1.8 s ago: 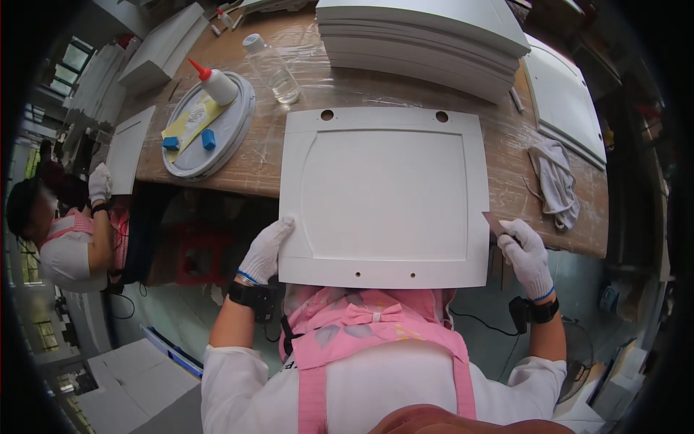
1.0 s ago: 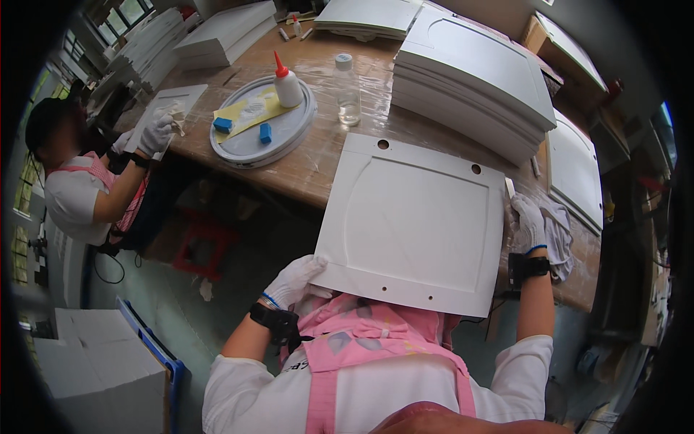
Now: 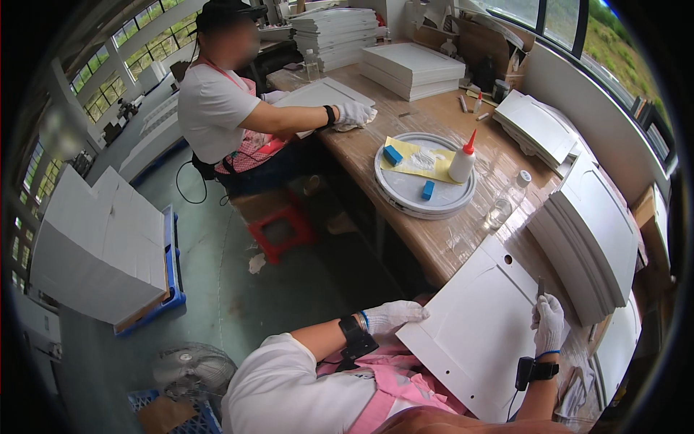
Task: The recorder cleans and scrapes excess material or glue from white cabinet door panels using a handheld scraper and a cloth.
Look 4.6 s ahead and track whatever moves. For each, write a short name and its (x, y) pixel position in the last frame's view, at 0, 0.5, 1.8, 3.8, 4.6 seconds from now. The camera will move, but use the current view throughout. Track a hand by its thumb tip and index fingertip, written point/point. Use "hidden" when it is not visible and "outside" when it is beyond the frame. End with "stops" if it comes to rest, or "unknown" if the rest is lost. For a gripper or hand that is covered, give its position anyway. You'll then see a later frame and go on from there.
white cabinet door panel: (483, 328) (487, 319) (492, 316) (492, 316) (480, 321)
metal scraper blade: (540, 290) (482, 275) (472, 277) (452, 271) (489, 275)
left hand: (424, 314)/(427, 318) (438, 309)/(445, 318) (431, 316)/(440, 324) stops
right hand: (542, 296)/(538, 299) (483, 287)/(476, 290) (473, 292)/(464, 291) (452, 281)/(444, 283) (488, 286)/(482, 288)

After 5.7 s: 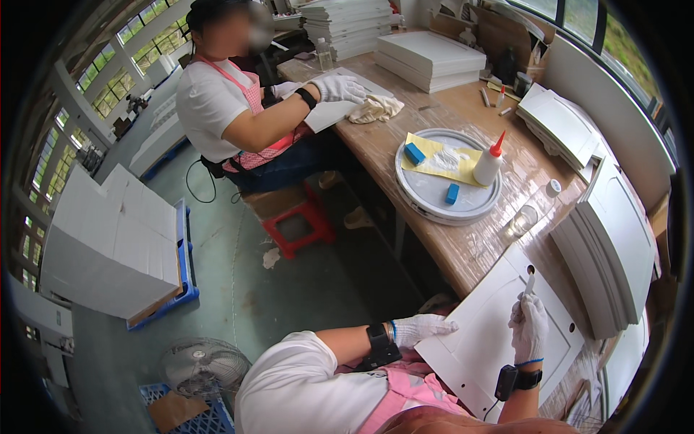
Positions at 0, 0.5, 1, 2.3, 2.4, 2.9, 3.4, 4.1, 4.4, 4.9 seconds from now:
metal scraper blade: (529, 285) (529, 280) (510, 267) (499, 252) (506, 246) (497, 260) (502, 253) (505, 257) (504, 253) (494, 265)
left hand: (455, 326)/(461, 333) (452, 317)/(457, 322) (450, 327)/(452, 337) (452, 328)/(454, 340) (451, 330)/(453, 341) (450, 330)/(452, 339) (450, 330)/(451, 339) (453, 328)/(457, 339) (449, 324)/(454, 334) (452, 301)/(447, 274)
right hand: (527, 296)/(521, 297) (525, 291)/(526, 293) (514, 280)/(515, 277) (503, 265)/(506, 259) (508, 265)/(509, 251) (499, 281)/(496, 262) (505, 271)/(504, 252) (510, 276)/(508, 255) (507, 265)/(506, 252) (497, 278)/(494, 269)

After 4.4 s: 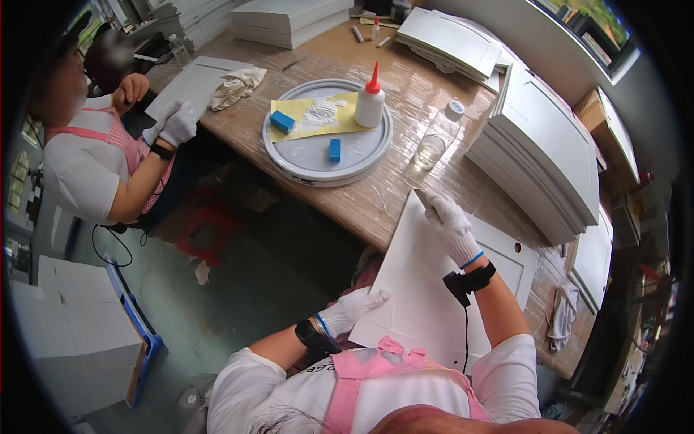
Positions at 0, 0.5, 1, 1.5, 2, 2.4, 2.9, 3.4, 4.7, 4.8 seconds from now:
metal scraper blade: (422, 199) (415, 213) (377, 271) (372, 272) (368, 272) (366, 271) (373, 264) (450, 202) (415, 208) (420, 203)
left hand: (386, 293)/(397, 298) (380, 270)/(364, 241) (380, 277)/(381, 261) (379, 281)/(378, 264) (376, 279)/(377, 267) (371, 278)/(377, 265) (347, 264)/(347, 261) (380, 307)/(381, 292) (383, 308)/(387, 297) (381, 309)/(388, 297)
right hand: (429, 210)/(424, 197) (423, 226)/(416, 217) (390, 277)/(378, 270) (388, 279)/(379, 273) (386, 281)/(380, 276) (386, 280)/(379, 275) (393, 271)/(384, 265) (448, 220)/(450, 214) (433, 228)/(421, 212) (435, 219)/(425, 201)

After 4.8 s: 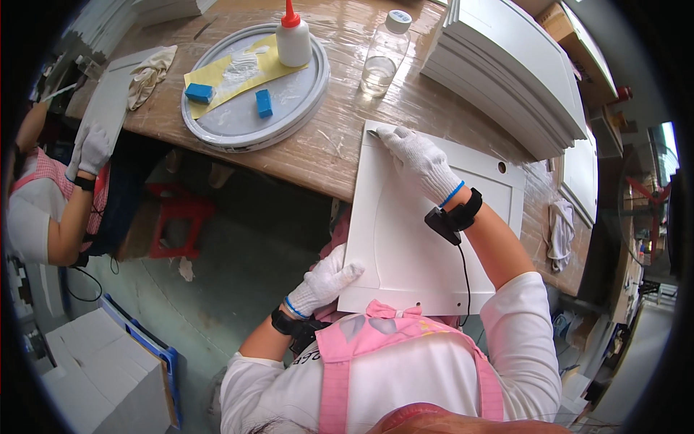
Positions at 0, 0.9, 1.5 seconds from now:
white cabinet door panel: (426, 219) (434, 205) (431, 216)
metal scraper blade: (373, 133) (354, 185) (359, 174)
left hand: (360, 265)/(365, 248) (349, 273)/(357, 262) (332, 289)/(348, 263)
right hand: (396, 148)/(379, 130) (381, 197)/(357, 185) (389, 198)/(365, 172)

